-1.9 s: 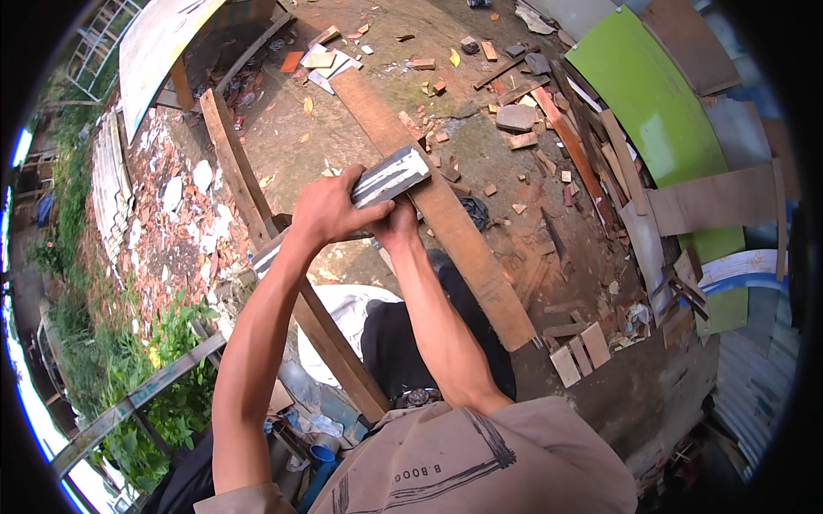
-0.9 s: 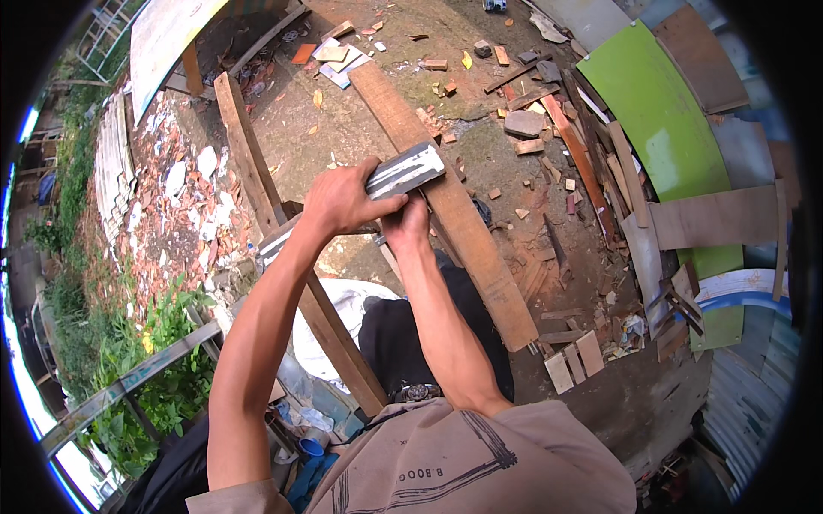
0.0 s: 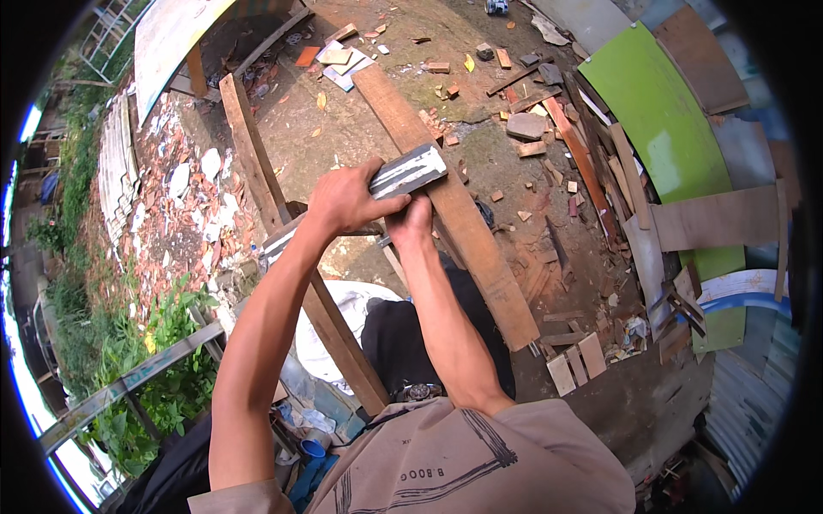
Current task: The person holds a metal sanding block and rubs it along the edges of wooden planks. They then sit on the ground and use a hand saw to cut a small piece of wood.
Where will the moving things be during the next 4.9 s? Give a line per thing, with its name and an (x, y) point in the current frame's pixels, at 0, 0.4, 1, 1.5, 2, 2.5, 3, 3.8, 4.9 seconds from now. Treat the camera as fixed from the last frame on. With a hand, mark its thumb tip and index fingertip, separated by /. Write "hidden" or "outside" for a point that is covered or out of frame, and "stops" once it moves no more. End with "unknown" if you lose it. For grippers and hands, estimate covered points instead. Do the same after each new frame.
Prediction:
right hand: (412, 174)/(396, 163) (414, 176)/(397, 165) (415, 177)/(400, 165) (423, 202)/(421, 197) (407, 175)/(397, 163) (408, 170)/(395, 159) (417, 195)/(417, 185) (407, 171)/(395, 159) (413, 172)/(397, 159)

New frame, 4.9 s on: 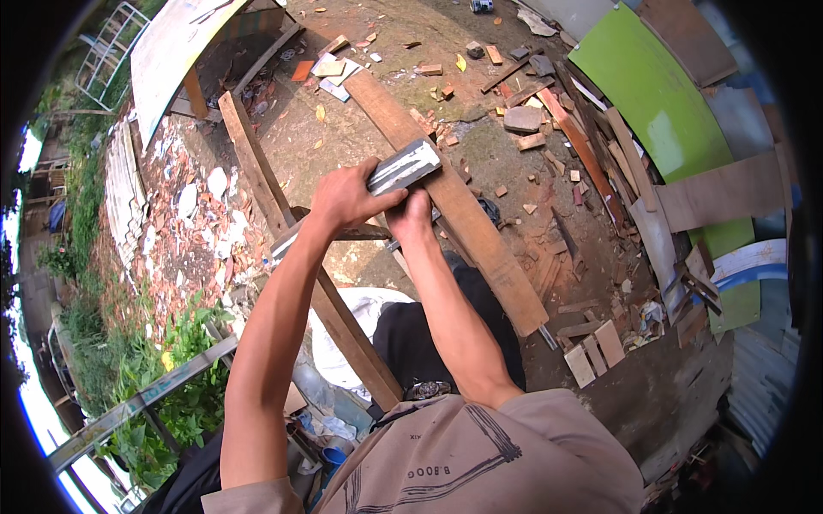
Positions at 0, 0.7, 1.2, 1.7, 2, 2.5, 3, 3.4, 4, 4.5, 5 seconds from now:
short wooden block with one grey-and-white face: (356, 198) (356, 199) (356, 197) (358, 196) (357, 194) (358, 194) (354, 194) (354, 192) (354, 194) (349, 190) (238, 237)
small thin nail: hidden hidden hidden hidden hidden hidden hidden (420, 232) (460, 257) (459, 257) (452, 256)
left hand: (402, 196)/(373, 179) (403, 195)/(374, 177) (401, 194)/(373, 175) (402, 193)/(371, 177) (401, 192)/(371, 177) (402, 193)/(371, 175) (403, 192)/(374, 173) (400, 190)/(372, 171) (401, 199)/(369, 159) (388, 193)/(360, 154) (203, 237)/(239, 190)
right hand: (410, 170)/(394, 159) (409, 169)/(393, 159) (417, 187)/(412, 180) (401, 171)/(397, 162) (401, 168)/(389, 156) (415, 192)/(415, 191) (404, 174)/(401, 165) (420, 231)/(415, 235) (464, 263)/(466, 258) stops

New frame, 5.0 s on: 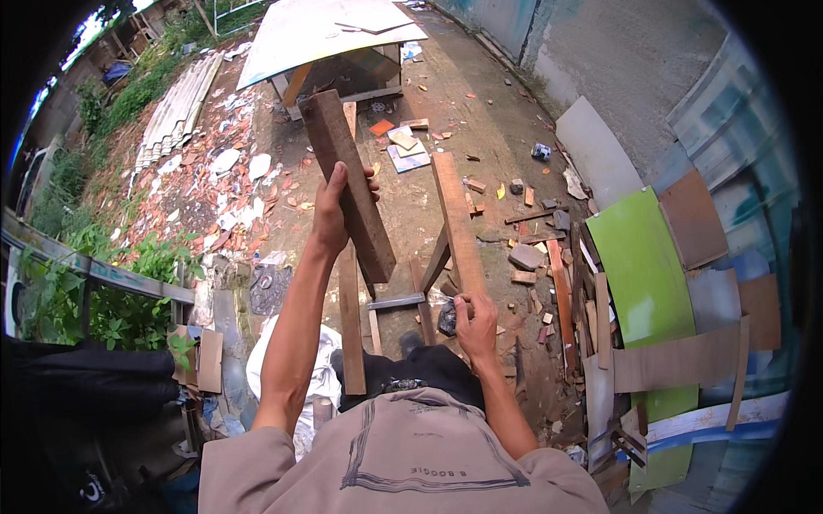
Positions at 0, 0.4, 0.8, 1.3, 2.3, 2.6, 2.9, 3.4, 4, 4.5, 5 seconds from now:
short wooden block with one grey-and-white face: (350, 186) (318, 266) (303, 280) (310, 285) (297, 385) (316, 413) (347, 423) (377, 437) (462, 417) stops
small thin nail: (454, 298) (431, 286) (405, 290) (405, 292) (392, 411) (412, 464) (427, 483) (464, 483) hidden hidden hidden
left hand: (340, 165)/(366, 163) (260, 247)/(309, 210) (242, 278)/(288, 228) (261, 289)/(303, 241) (247, 369)/(280, 351) (285, 389)/(307, 393) (322, 406)/(343, 398) (355, 428)/(373, 421) (452, 416)/(459, 411) stops
right hand: (460, 301)/(462, 301) (438, 292)/(436, 285) (417, 301)/(410, 290) (415, 298)/(408, 290) (399, 417)/(396, 406) (417, 470)/(415, 460) (427, 489)/(428, 481) (466, 485)/(467, 479) (534, 403)/(534, 402) (532, 390)/(530, 387) (530, 393)/(526, 391)

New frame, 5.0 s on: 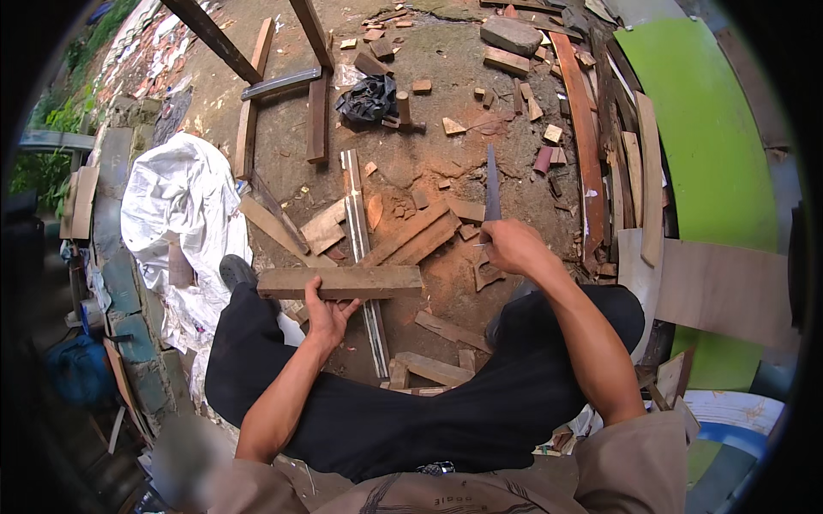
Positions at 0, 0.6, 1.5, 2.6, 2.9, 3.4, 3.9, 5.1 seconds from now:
short wooden block with one grey-and-white face: (339, 281) (320, 285) (313, 262) (281, 289) (281, 288) (291, 273) stops
wide grooved wooden plank: (396, 254) (396, 254) (396, 254) (372, 276) (370, 279) (378, 282) (373, 279) (361, 284)
left hand: (314, 275)/(343, 275) (303, 280)/(319, 276) (287, 265)/(305, 257) (259, 293)/(276, 282) (260, 290)/(278, 279) (267, 276)/(285, 266) (272, 279)/(289, 270) (278, 278)/(297, 271)
right hand: (497, 245)/(491, 241) (489, 237)/(490, 230) (509, 243)/(513, 231) (437, 252)/(402, 221) (440, 262)/(411, 228) (436, 278)/(412, 239) (426, 263)/(411, 230) (426, 269)/(427, 218)

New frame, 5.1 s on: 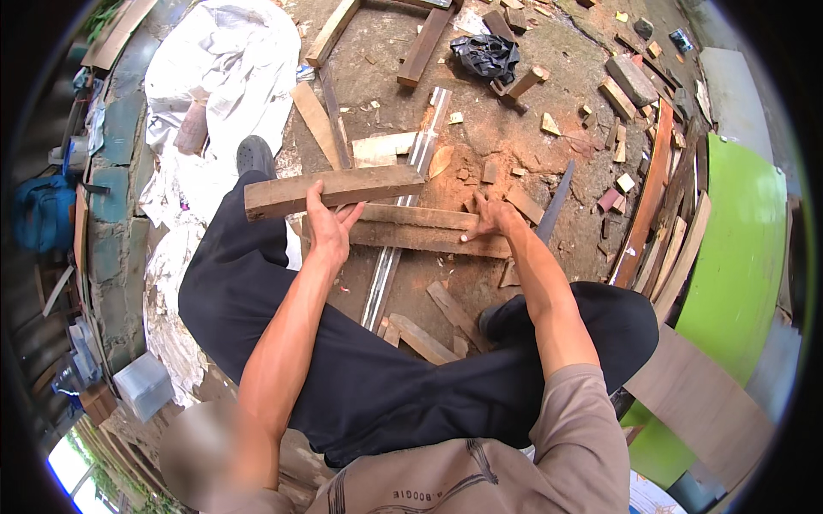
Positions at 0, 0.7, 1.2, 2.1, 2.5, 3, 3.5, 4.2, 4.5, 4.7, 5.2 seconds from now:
short wooden block with one grey-and-white face: (334, 189) (340, 186) (341, 190) (345, 189) (347, 188) (337, 183) (342, 185) (362, 209) (351, 219) (355, 222) (370, 214)
hand saw with wooden handle: (549, 218) (549, 218) (549, 218) (549, 218) (549, 218) (549, 218) (549, 218) (535, 222) (537, 222) (560, 213) (646, 190)
wide grooved wooden plank: (409, 229) (412, 233) (438, 237) (438, 237) (417, 231) (412, 233) (419, 229) (432, 227) stops
left hand: (317, 182)/(336, 183) (324, 174)/(342, 175) (321, 181)/(339, 180) (325, 184)/(347, 181) (327, 182)/(348, 180) (317, 180)/(340, 176) (321, 181)/(342, 178) (346, 203)/(358, 200) (337, 216)/(345, 210) (334, 223)/(346, 214) (350, 214)/(359, 209)
right hand: (463, 242)/(482, 193) (496, 218)/(521, 205) (477, 259)/(517, 253) (476, 251)/(520, 247) (478, 244)/(476, 189) (463, 261)/(468, 212) (477, 236)/(496, 211) (514, 266)/(526, 264) (520, 251)/(525, 255) (541, 234)/(543, 240) (660, 180)/(655, 197)

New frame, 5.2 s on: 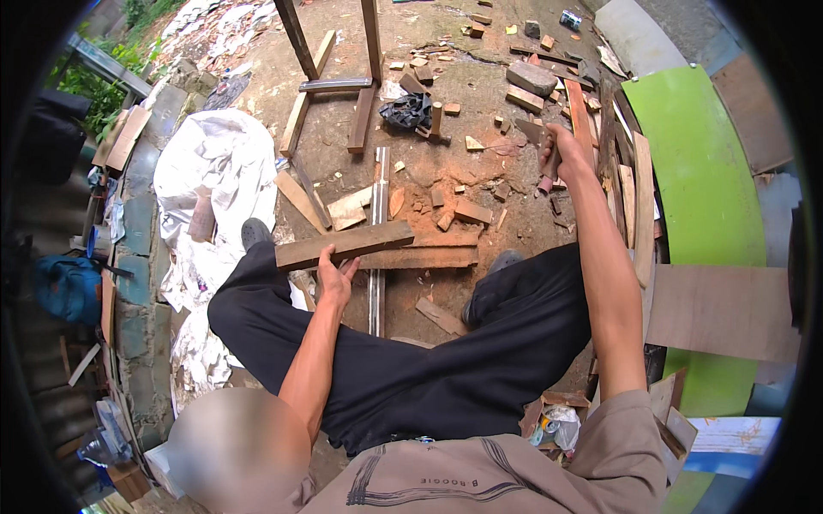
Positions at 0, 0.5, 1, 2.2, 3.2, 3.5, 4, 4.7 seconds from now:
short wooden block with one grey-and-white face: (345, 244) (362, 275) (410, 224) (408, 251) (413, 242) stops
hand saw with wooden handle: (540, 141) (511, 127) (559, 141) (570, 170) (585, 175) (567, 197) (561, 191) (530, 188)
left hand: (329, 245)/(337, 244) (348, 270)/(353, 273) (401, 220)/(402, 224) (407, 255)/(394, 262) (406, 250)/(417, 229) (425, 259)/(419, 232) (424, 255)/(419, 232) (417, 248)/(420, 233)
right hand: (547, 127)/(549, 141) (493, 112)/(498, 140) (541, 128)/(544, 149) (557, 171)/(566, 190) (568, 191)/(578, 209) (561, 216)/(570, 225) (560, 210)/(569, 220) (540, 207)/(553, 216)

